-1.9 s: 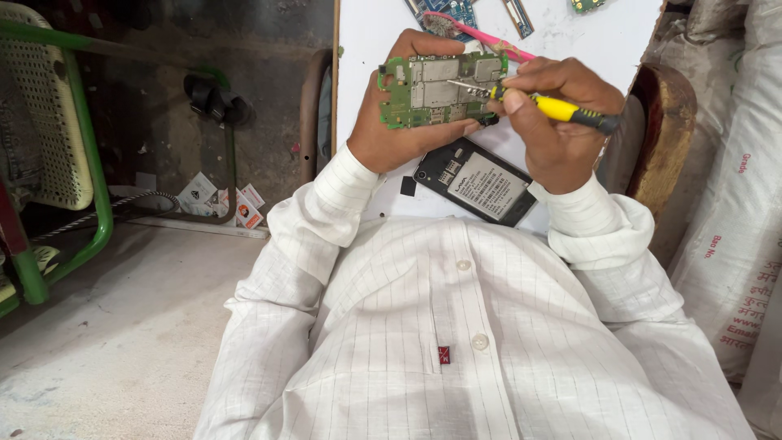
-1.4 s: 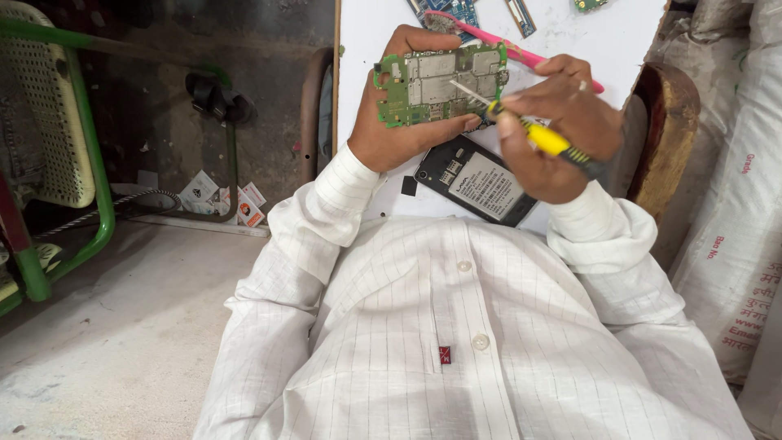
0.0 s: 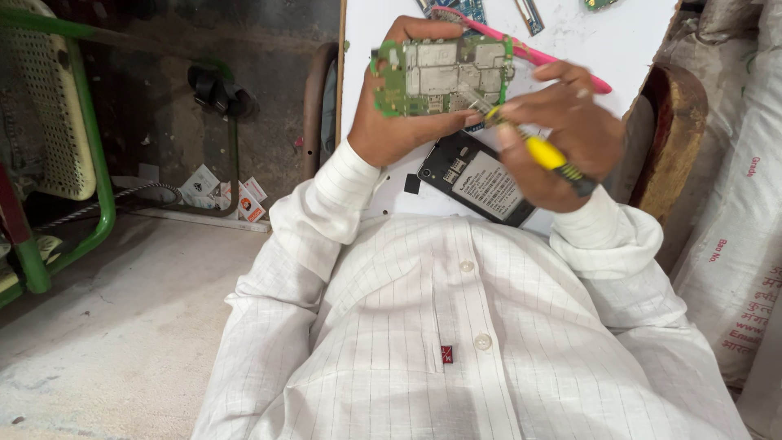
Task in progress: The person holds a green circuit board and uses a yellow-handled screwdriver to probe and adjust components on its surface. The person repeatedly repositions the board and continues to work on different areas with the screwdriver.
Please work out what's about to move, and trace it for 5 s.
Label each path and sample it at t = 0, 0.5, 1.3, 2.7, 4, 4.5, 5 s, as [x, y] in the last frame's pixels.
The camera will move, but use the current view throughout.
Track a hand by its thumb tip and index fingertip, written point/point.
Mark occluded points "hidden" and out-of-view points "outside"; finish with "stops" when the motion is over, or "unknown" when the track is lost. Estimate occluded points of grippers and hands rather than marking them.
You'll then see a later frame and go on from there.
green circuit board: [441, 76] [444, 65] [457, 57] [464, 41] [467, 34] [470, 38] [462, 34]
yellow-handled screwdriver: [535, 144] [560, 95] [565, 107] [564, 111] [553, 115] [578, 96] [584, 98]
left hand: [475, 120]/[451, 46] [463, 123]/[456, 40] [464, 122]/[470, 83] [456, 100]/[457, 33] [457, 92]/[465, 47] [459, 95]/[468, 52] [452, 88]/[460, 41]
right hand: [511, 129]/[513, 118] [531, 80]/[537, 60] [529, 83]/[553, 82] [532, 85]/[551, 86] [511, 102]/[521, 88] [538, 85]/[546, 71] [545, 83]/[554, 69]

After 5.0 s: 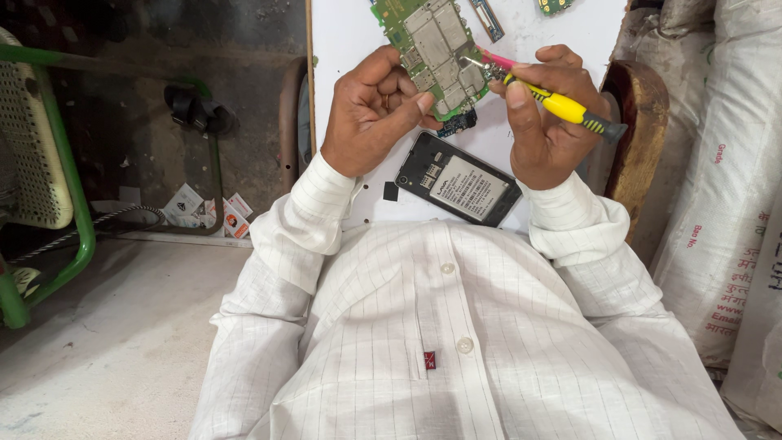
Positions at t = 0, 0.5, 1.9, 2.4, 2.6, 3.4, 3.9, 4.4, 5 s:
green circuit board: [431, 44] [430, 43] [425, 39] [419, 37] [414, 32] [409, 33] [417, 35] stops
yellow-handled screwdriver: [551, 101] [535, 109] [534, 115] [527, 118] [527, 118] [537, 116] [523, 120] [498, 130] [506, 130]
left hand: [425, 97]/[430, 51] [425, 98]/[429, 54] [422, 91]/[422, 46] [419, 89]/[418, 48] [414, 81]/[413, 45] [408, 79]/[406, 47] [415, 85]/[414, 48] stops
right hand: [513, 89]/[522, 75] [498, 92]/[505, 77] [500, 96]/[501, 89] [495, 97]/[499, 92] [494, 98]/[498, 93] [508, 91]/[509, 94] [490, 101]/[501, 90] [470, 108]/[480, 97] [479, 108]/[485, 105]

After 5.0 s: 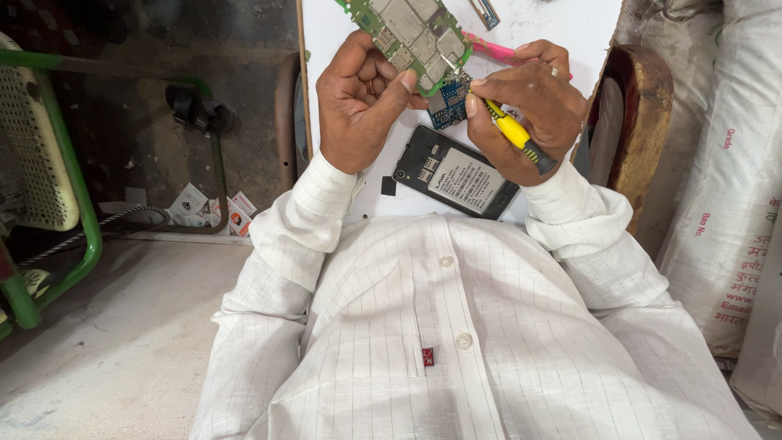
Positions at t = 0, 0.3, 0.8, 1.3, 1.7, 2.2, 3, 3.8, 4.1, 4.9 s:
green circuit board: [406, 26] [406, 26] [398, 24] [409, 27] [427, 38] [442, 50] [443, 56] stops
yellow-handled screwdriver: [502, 120] [527, 107] [524, 114] [532, 107] [523, 104] [516, 108] [525, 103] [525, 104] [513, 115] [552, 83]
left hand: [407, 75]/[404, 40] [407, 76]/[404, 38] [400, 72]/[396, 42] [404, 75]/[401, 37] [413, 89]/[418, 46] [431, 99]/[438, 62] [429, 106]/[436, 67] [437, 97]/[439, 72] [440, 86]/[443, 76] [436, 88]/[440, 78]
right hand: [474, 99]/[480, 95] [488, 88]/[496, 85] [493, 85]/[501, 88] [502, 81]/[513, 69] [493, 84]/[503, 64] [485, 91]/[496, 73] [494, 83]/[499, 66] [495, 85]/[499, 71] [481, 101]/[483, 87] [518, 68]/[521, 53]

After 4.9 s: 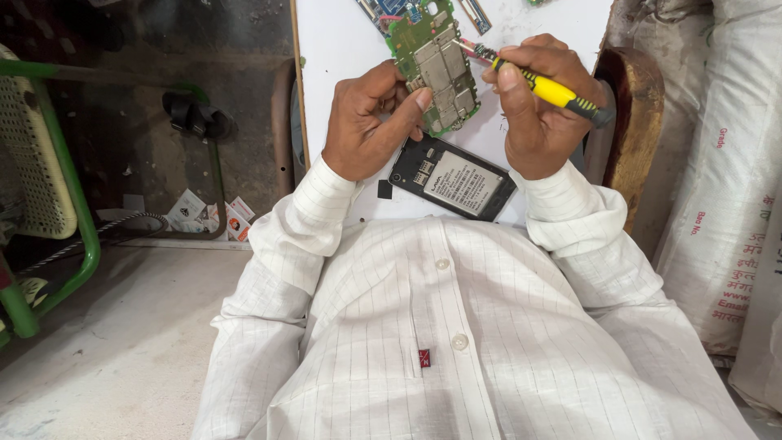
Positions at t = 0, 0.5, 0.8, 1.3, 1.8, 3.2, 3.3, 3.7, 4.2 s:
green circuit board: [434, 66] [428, 63] [425, 62] [422, 58] [408, 41] [417, 64] stops
yellow-handled screwdriver: [540, 84] [523, 95] [515, 108] [520, 105] [541, 107] [489, 106] [486, 105] [496, 101] [490, 96]
left hand: [426, 92]/[431, 82] [419, 89]/[426, 77] [417, 87]/[424, 76] [413, 82]/[420, 73] [396, 75]/[410, 52] [404, 84]/[413, 57] [403, 81]/[412, 57] [408, 81]/[413, 73] [408, 81]/[415, 71]
right hand: [506, 70]/[509, 55] [489, 84]/[494, 68] [482, 92]/[489, 78] [491, 87]/[492, 73] [512, 90]/[513, 70] [456, 100]/[458, 65] [453, 101]/[455, 64] [456, 98]/[467, 54] [456, 98]/[461, 53]

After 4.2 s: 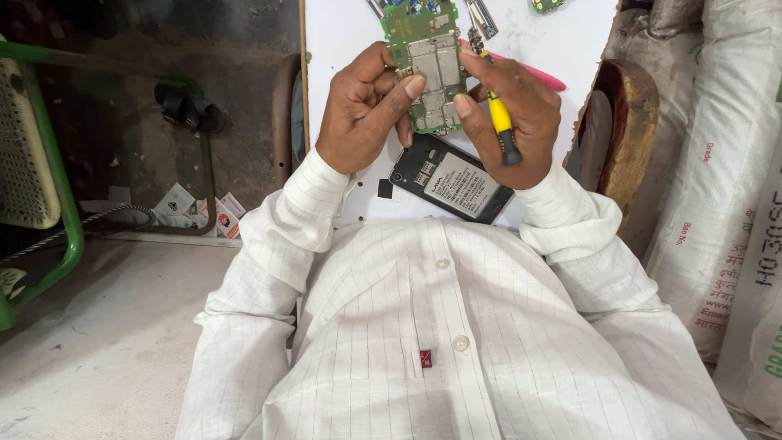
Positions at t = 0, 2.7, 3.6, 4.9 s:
green circuit board: [426, 65] [500, 43] [465, 66] [470, 62]
yellow-handled screwdriver: [495, 100] [544, 68] [517, 76] [520, 75]
right hand: [461, 101]/[468, 56] [505, 69]/[519, 37] [482, 87]/[480, 49] [484, 80]/[488, 52]

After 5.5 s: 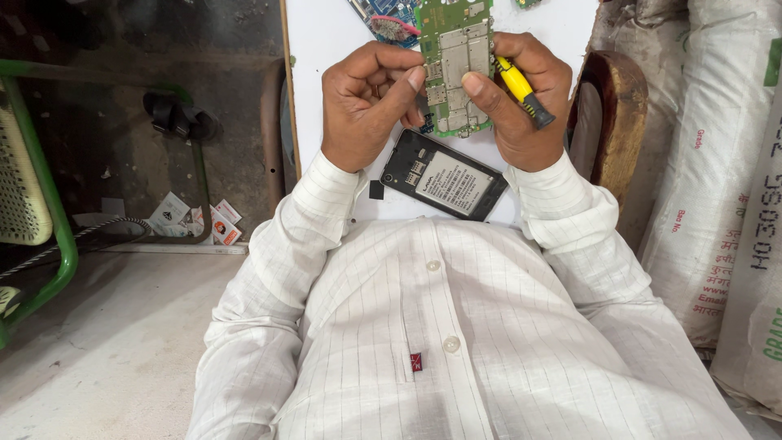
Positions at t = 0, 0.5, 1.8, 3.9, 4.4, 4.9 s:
green circuit board: [456, 62] [454, 64] [450, 64] [429, 58] [427, 61] [440, 51]
right hand: [471, 82]/[477, 51] [465, 85]/[473, 55] [464, 84]/[468, 54] [491, 63]/[478, 80] [487, 63]/[468, 77] [497, 54]/[481, 69]

